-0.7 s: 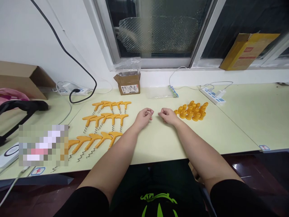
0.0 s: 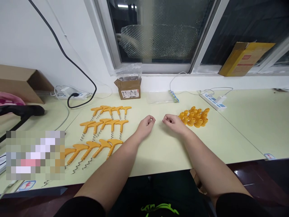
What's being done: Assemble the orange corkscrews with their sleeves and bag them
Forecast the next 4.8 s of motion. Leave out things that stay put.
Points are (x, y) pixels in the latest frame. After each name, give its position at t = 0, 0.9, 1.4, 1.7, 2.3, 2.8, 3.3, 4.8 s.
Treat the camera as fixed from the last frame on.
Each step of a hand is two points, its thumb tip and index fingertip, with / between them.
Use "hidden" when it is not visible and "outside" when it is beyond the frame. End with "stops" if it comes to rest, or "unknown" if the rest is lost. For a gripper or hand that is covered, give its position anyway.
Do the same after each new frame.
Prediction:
orange T-handle corkscrew: (114, 145) (114, 145) (114, 145) (114, 145) (115, 145) (116, 145) (139, 136) (163, 108)
orange flared plastic sleeve: (181, 116) (181, 116) (181, 116) (181, 116) (181, 116) (177, 121) (166, 123) (155, 123)
left hand: (154, 121)/(155, 122) (156, 127)/(158, 127) (157, 128)/(158, 128) (157, 129)/(159, 129) (140, 126)/(140, 122) (115, 150)/(116, 143) (138, 140)/(138, 135) (158, 126)/(156, 122)
right hand: (163, 121)/(166, 124) (163, 125)/(163, 126) (163, 126)/(163, 126) (163, 126)/(163, 125) (165, 124)/(164, 124) (176, 115)/(176, 113) (163, 124)/(162, 121) (164, 106)/(165, 105)

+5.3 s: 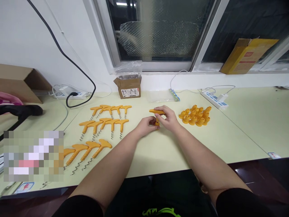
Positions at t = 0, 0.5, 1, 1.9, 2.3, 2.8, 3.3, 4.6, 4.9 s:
orange T-handle corkscrew: (157, 114) (158, 115) (160, 114) (163, 111) (160, 109) (162, 109) (159, 111) (163, 110) (162, 110)
left hand: (160, 128)/(158, 124) (161, 128)/(159, 123) (160, 127)/(160, 123) (158, 118)/(156, 117) (155, 114)/(153, 114) (155, 115)/(153, 114) (155, 118)/(153, 117) (159, 126)/(159, 122) (159, 126)/(159, 122)
right hand: (156, 114)/(154, 110) (158, 113)/(158, 111) (158, 113)/(159, 110) (162, 107)/(164, 107) (161, 109)/(162, 104) (164, 106)/(163, 103) (161, 110)/(160, 105) (165, 108)/(165, 103) (163, 109)/(162, 105)

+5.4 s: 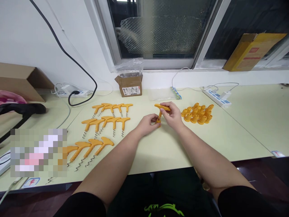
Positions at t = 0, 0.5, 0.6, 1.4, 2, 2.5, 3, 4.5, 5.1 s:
orange T-handle corkscrew: (161, 111) (159, 114) (159, 113) (159, 112) (159, 113) (160, 113) (161, 113) (159, 117) (159, 117)
right hand: (161, 109)/(160, 105) (162, 110)/(160, 111) (162, 109)/(160, 109) (162, 106)/(163, 109) (160, 113)/(165, 113) (163, 117)/(162, 112) (155, 115)/(161, 112) (161, 117)/(159, 113) (157, 123)/(159, 114)

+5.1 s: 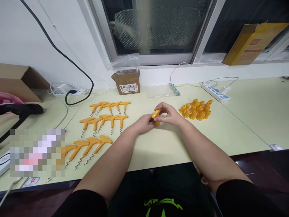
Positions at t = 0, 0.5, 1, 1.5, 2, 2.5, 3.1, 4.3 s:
orange T-handle corkscrew: (156, 114) (157, 103) (150, 102) stops
orange T-handle corkscrew: (121, 120) (121, 120) (121, 120) (121, 120) hidden hidden (135, 116) (161, 106)
orange flared plastic sleeve: (158, 123) (155, 115) (146, 109) (150, 110) stops
orange flared plastic sleeve: (182, 110) (182, 110) (182, 110) (182, 110) (183, 110) (184, 111) (154, 121) (154, 122)
left hand: (157, 124)/(159, 122) (156, 117)/(155, 109) (149, 111)/(149, 109) (150, 114)/(152, 108) (132, 117)/(129, 110) (129, 122)/(130, 115) (133, 121)/(134, 115) (156, 124)/(157, 116)
right hand: (155, 120)/(156, 111) (158, 109)/(161, 99) (158, 115)/(159, 109) (157, 117)/(158, 111) (175, 105)/(175, 104) (184, 108)/(184, 106) (154, 121)/(154, 119) (162, 104)/(163, 103)

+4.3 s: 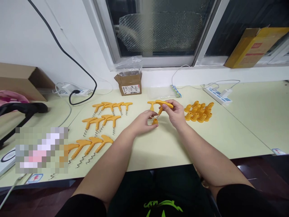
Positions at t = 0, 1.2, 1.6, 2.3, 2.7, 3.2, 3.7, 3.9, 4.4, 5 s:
orange T-handle corkscrew: (163, 107) (156, 115) (156, 115) (157, 115) (152, 107) (152, 107) (163, 101) (162, 105) (159, 103) (159, 103)
orange T-handle corkscrew: (127, 106) (127, 106) (127, 106) (127, 106) (127, 106) (127, 106) (127, 106) (127, 105) (133, 109) (138, 104)
orange flared plastic sleeve: (155, 122) (157, 123) (156, 123) (156, 124) (156, 119) (154, 117) (162, 109) (162, 111) (161, 110) (161, 109)
left hand: (157, 125)/(158, 117) (159, 125)/(158, 123) (159, 125)/(158, 123) (158, 126)/(159, 124) (157, 118)/(156, 115) (154, 111)/(156, 115) (135, 110)/(134, 106) (132, 112)/(131, 108) (133, 112)/(135, 111) (138, 107)/(132, 104)
right hand: (163, 105)/(164, 104) (159, 117)/(159, 117) (162, 115)/(154, 112) (154, 117)/(164, 118) (157, 115)/(160, 111) (154, 122)/(150, 117) (160, 112)/(158, 109) (162, 113)/(160, 110) (164, 112)/(160, 106) (188, 108)/(187, 105)

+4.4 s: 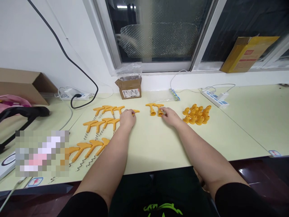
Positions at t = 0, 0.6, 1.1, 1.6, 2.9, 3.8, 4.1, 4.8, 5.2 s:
orange T-handle corkscrew: (133, 112) (138, 107) (142, 104) (157, 110) (156, 117) (155, 118) stops
orange flared plastic sleeve: (186, 112) (185, 112) (156, 126) stops
left hand: (133, 116)/(135, 114) (138, 110)/(132, 108) (144, 108)/(140, 105) (157, 117)/(155, 114) (158, 130)/(157, 127) stops
right hand: (163, 115)/(159, 109) (187, 111)/(186, 108) (158, 127)/(156, 124) (161, 111)/(160, 111) (157, 118)/(155, 116) (154, 120)/(158, 118) (154, 118)/(155, 115) (161, 121)/(152, 116) (157, 121)/(155, 116)

